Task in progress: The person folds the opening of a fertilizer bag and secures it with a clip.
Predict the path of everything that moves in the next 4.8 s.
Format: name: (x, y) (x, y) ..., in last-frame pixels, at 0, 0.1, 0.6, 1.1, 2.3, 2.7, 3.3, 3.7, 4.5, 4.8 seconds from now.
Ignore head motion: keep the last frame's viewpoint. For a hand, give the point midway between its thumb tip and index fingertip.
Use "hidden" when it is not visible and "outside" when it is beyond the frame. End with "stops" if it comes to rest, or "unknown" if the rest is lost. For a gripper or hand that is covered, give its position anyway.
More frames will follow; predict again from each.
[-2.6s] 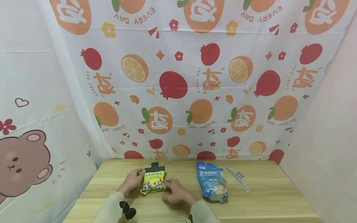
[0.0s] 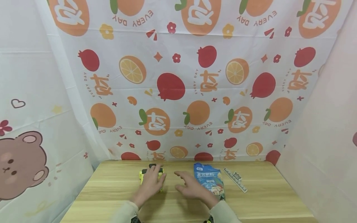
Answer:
left hand: (155, 170) (157, 171) (164, 175) (171, 177) (182, 176) (186, 177) (188, 177) (187, 179) (188, 172) (187, 170)
right hand: (165, 180) (166, 180) (179, 173) (195, 170) (212, 173) (211, 175) (212, 175) (213, 174) (212, 170) (211, 167)

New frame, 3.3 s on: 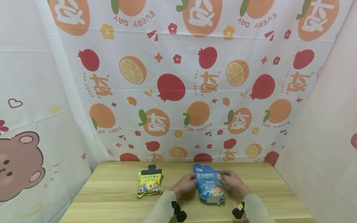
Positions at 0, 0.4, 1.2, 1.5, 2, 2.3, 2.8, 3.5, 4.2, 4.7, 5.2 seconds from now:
blue fertilizer bag: (209, 184) (209, 184) (208, 179) (208, 177) (207, 173) (206, 171) (207, 171) (207, 174) (207, 175) stops
left hand: (187, 178) (187, 180) (188, 173) (187, 171) (185, 168) stops
right hand: (211, 176) (212, 175) (211, 171) (210, 168) (209, 163) (210, 161) (211, 160) (207, 158) stops

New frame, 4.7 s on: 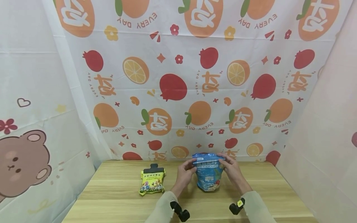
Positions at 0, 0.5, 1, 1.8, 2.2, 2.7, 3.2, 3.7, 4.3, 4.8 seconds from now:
blue fertilizer bag: (208, 173) (209, 174) (209, 175) (209, 177) (210, 177) stops
left hand: (187, 165) (187, 165) (187, 167) (188, 167) (196, 166) (200, 168) (199, 168) (199, 169) (193, 171) (190, 172)
right hand: (209, 157) (209, 157) (210, 159) (211, 162) (207, 162) (200, 168) (202, 168) (203, 169) (204, 170) (209, 171)

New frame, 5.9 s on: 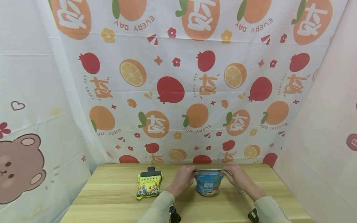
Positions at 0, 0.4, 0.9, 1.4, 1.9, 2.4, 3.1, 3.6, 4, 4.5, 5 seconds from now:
right hand: (211, 174) (212, 175) (214, 174) (213, 170) (192, 172) (191, 174) (206, 175) (214, 174) (213, 173) (224, 176) (231, 177)

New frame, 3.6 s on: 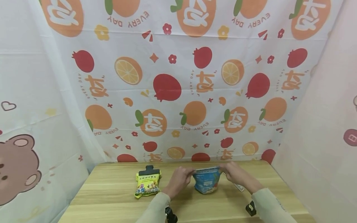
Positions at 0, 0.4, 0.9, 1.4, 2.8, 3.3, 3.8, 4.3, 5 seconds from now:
silver metal clip: (238, 185) (238, 185) (238, 185) (238, 185) (234, 182) (235, 183) (235, 176) (229, 163) (213, 165)
right hand: (212, 172) (211, 171) (222, 174) (229, 174) (228, 179) (229, 178) (230, 171) (224, 157) (212, 158)

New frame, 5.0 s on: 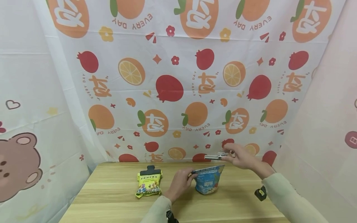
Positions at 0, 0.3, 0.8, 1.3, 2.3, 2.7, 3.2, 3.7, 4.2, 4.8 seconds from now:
silver metal clip: (221, 156) (215, 161) (212, 164) (210, 166) stops
right hand: (213, 159) (208, 162) (204, 165) (201, 167) (200, 170) (200, 169) (199, 168) (204, 170) (210, 172) (210, 172)

